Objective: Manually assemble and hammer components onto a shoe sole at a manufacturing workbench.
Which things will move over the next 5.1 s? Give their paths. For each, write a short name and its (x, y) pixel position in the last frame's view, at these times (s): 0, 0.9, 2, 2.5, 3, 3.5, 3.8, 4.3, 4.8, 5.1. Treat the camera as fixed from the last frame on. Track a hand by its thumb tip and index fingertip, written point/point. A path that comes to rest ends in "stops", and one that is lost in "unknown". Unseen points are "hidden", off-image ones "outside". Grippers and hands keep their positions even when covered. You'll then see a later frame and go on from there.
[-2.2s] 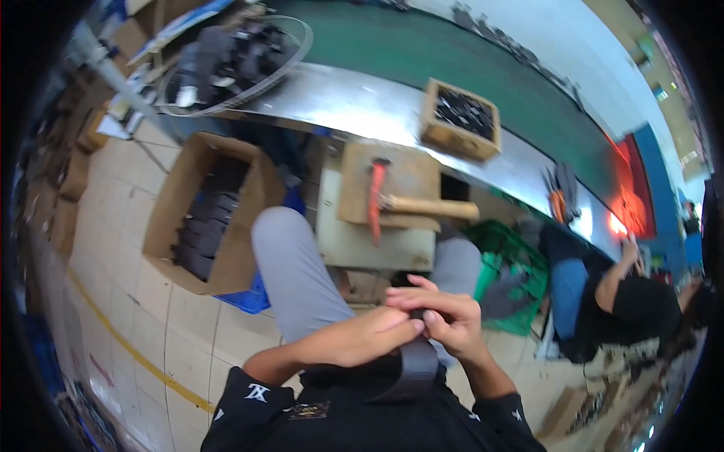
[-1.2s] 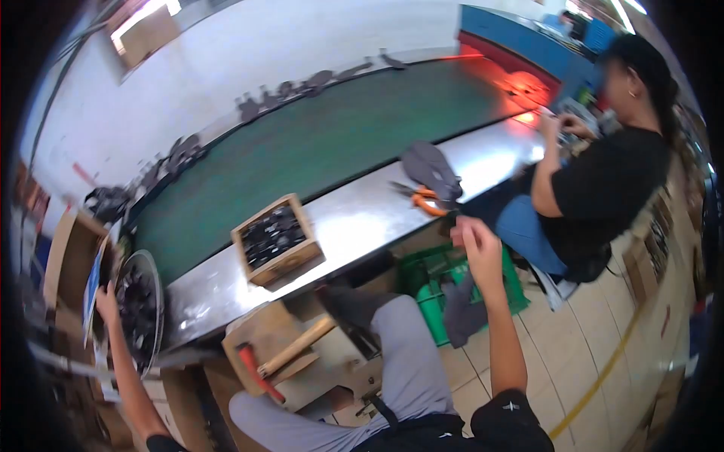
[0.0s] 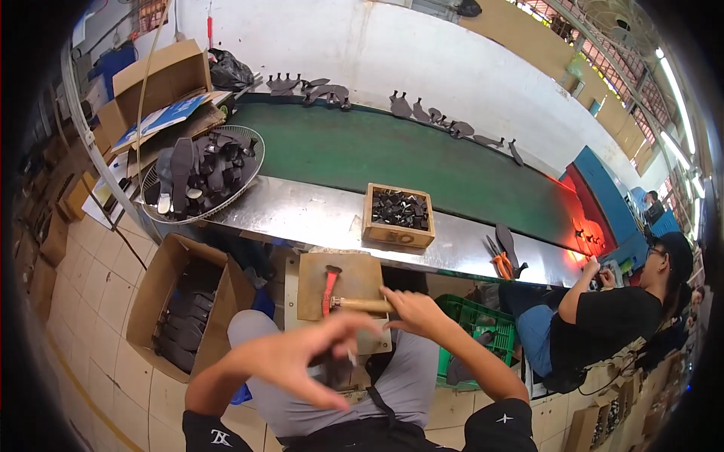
red-headed hammer with wooden handle: (351, 304) (477, 371) (479, 333) (483, 292) (379, 235) (340, 266) (316, 260) (357, 254) (341, 256) (329, 255)
dark heeled shoe sole: (337, 364) (335, 311) (371, 281) (371, 281) (330, 309) (345, 323) (327, 325) (334, 321) stops
small black heel tip with metal pin: hidden hidden (391, 203) (417, 294) (350, 256) hidden hidden hidden hidden hidden
left hand: (351, 401)/(379, 337) (316, 249)/(322, 233) (394, 207)/(394, 200) (406, 298)/(406, 284) (346, 268)/(345, 257) (338, 280)/(332, 264) (312, 267)/(306, 253) (324, 268)/(323, 262) (318, 272)/(315, 268) (319, 272)/(316, 271)
right hand: (389, 324)/(386, 287) (466, 365)/(462, 367) (455, 330)/(447, 332) (420, 305)/(424, 283) (361, 260)/(361, 253) (356, 279)/(350, 266) (336, 279)/(332, 269) (346, 266)/(348, 267) (329, 275)/(332, 261) (332, 278)/(332, 265)

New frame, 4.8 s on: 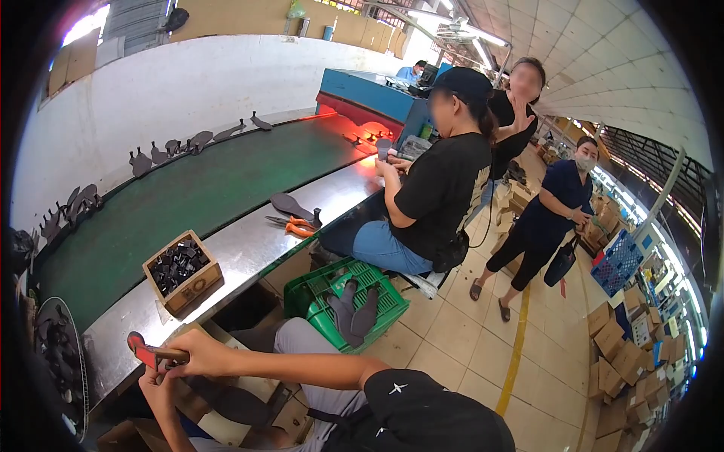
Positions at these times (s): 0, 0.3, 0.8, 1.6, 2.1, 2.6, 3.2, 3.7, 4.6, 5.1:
red-headed hammer with wooden handle: (162, 354) (159, 359) (161, 350) (178, 346) (178, 359) (194, 346) (170, 367) (189, 331) (191, 340) (208, 375)
dark heeled shoe sole: (226, 399) (227, 398) (227, 398) (223, 397) (226, 395) (221, 397) (230, 412) (224, 393) (255, 428) outside
small black heel tip with metal pin: hidden hidden hidden (182, 364) (180, 364) (178, 365) (182, 361) (185, 358) (218, 389) (275, 430)
left hand: (175, 372)/(171, 372) (175, 373)/(173, 374) (179, 372)/(170, 362) (189, 364)/(181, 358) (194, 368)/(182, 363) (188, 368)/(180, 359) (179, 374)/(173, 368) (202, 373)/(154, 347) (226, 401)/(219, 395) (284, 447)/(296, 435)
right hand: (172, 374)/(164, 362) (179, 372)/(170, 362) (183, 365)/(177, 355) (186, 356)/(178, 350) (193, 358)/(176, 352) (213, 370)/(199, 353) (196, 385)/(175, 363) (209, 361)/(192, 336) (208, 359)/(187, 336) (286, 433)/(258, 425)

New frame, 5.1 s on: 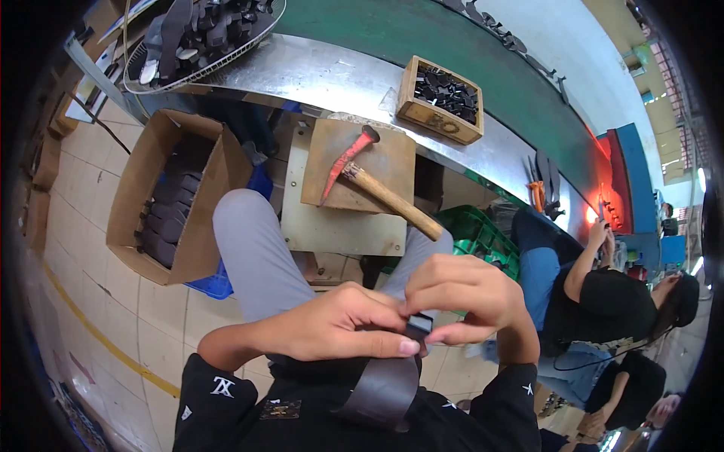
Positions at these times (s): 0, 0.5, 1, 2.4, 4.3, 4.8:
red-headed hammer with wooden handle: (366, 183) (366, 183) (366, 183) (366, 183) (532, 290) (515, 255)
dark heeled shoe sole: (387, 381) (396, 415) outside hidden hidden hidden
dark heeled shoe sole: (543, 177) (543, 177) (543, 177) (442, 99) (374, 187) (374, 187)
small black heel tip with metal pin: (419, 324) (448, 372) hidden hidden hidden hidden
left hand: (409, 351)/(418, 345) (428, 396)/(418, 389) outside (440, 85)/(475, 44) (416, 81)/(415, 73) (434, 77)/(433, 70)
right hand: (429, 342)/(410, 302) (453, 396)/(438, 352) (523, 241)/(512, 242) (541, 165)/(523, 101) (506, 264)/(504, 258) (498, 245)/(491, 238)

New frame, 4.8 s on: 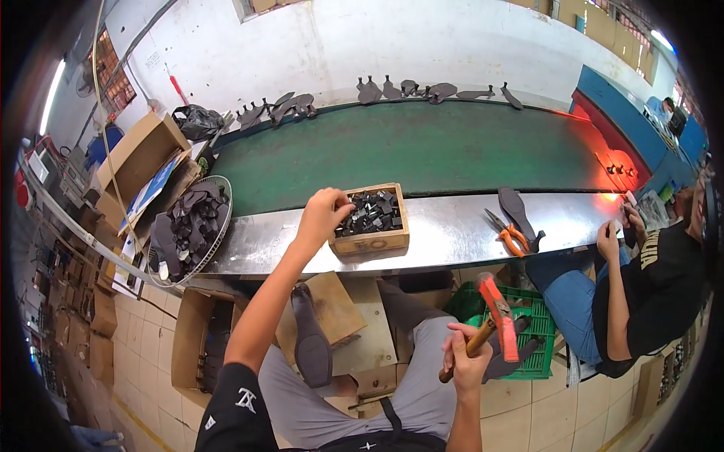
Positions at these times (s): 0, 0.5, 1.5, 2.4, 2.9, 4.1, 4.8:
red-headed hammer with wooden handle: (486, 330) (423, 347) (337, 275) (312, 274) (302, 297) (326, 332) (326, 332)
dark heeled shoe sole: (310, 337) (310, 337) (324, 334) (335, 343) (338, 342) (346, 444) outside
small black heel tip with metal pin: (348, 205) (347, 361) (316, 304) (313, 295) (315, 295) (328, 402) outside
left hand: (350, 208)/(345, 203) (337, 374)/(341, 371) (300, 294)/(284, 275) (317, 303)/(312, 289) (320, 309)/(312, 285) (330, 419)/(345, 428) outside
right hand: (457, 332)/(451, 327) (347, 371)/(348, 352) (321, 311)/(325, 302) (317, 310)/(319, 294) (316, 332)/(316, 305) (328, 407)/(317, 397) outside

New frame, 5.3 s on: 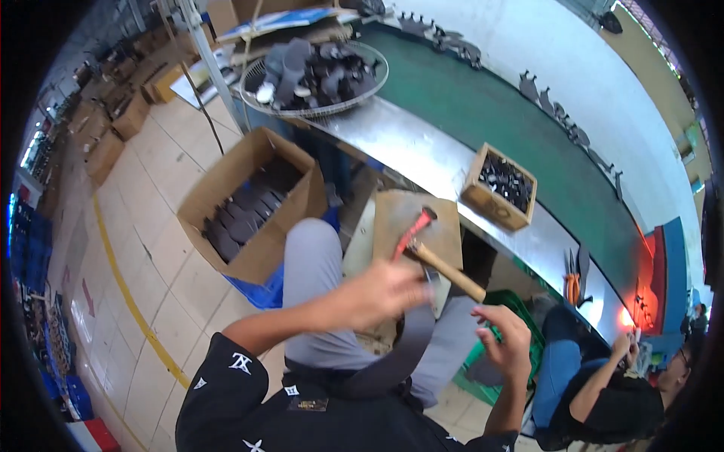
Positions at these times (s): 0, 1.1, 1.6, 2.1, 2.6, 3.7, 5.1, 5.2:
dark heeled shoe sole: (583, 271) (609, 268) hidden hidden hidden hidden hidden hidden
orange-handled pliers: (571, 282) (571, 282) (571, 282) (571, 282) (571, 282) (566, 257) (558, 244) (558, 244)
left hand: (434, 292)/(423, 292) (247, 89)/(236, 87) (257, 241)/(251, 225) (286, 255)/(283, 241) (315, 217)/(310, 222) (349, 201)/(345, 201) (329, 198)/(322, 202) (327, 196)/(321, 202)
right hand: (473, 329)/(477, 311) (601, 264)/(603, 267) (474, 6)/(493, 10) (541, 216)/(543, 210) (437, 366)/(456, 361) (579, 252)/(575, 246) (404, 417)/(403, 416) (401, 422)/(404, 421)

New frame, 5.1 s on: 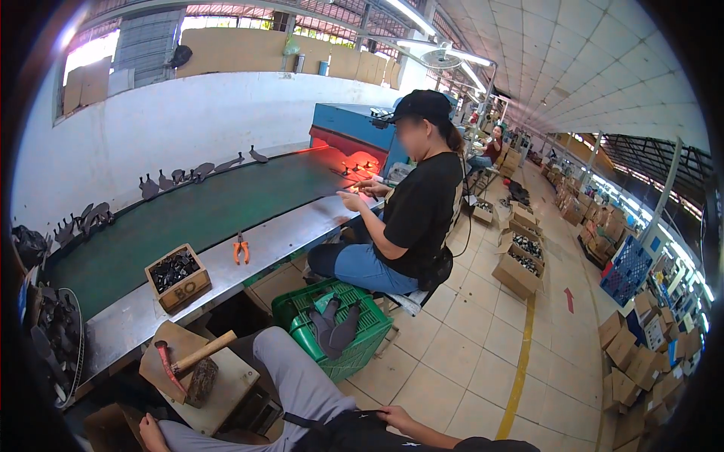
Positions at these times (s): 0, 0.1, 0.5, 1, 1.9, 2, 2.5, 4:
red-headed hammer with wooden handle: (190, 360) (190, 360) (190, 360) (190, 360) (190, 360) (190, 360) (190, 360) (309, 325)
dark heeled shoe sole: hidden hidden hidden (275, 228) (275, 228) (275, 228) (275, 232) (184, 380)
left hand: (146, 415)/(151, 422) (146, 416)/(151, 424) (144, 417)/(151, 425) (145, 420)/(151, 427) (147, 423)/(156, 432) (148, 422)/(156, 432) (142, 428)/(134, 423) (172, 272)/(171, 267)
right hand: (374, 414)/(374, 415) (379, 417)/(380, 414) (394, 445)/(387, 442) outside (430, 447)/outside (425, 438)/(417, 445) (301, 227)/(308, 222) (285, 320)/(285, 330)

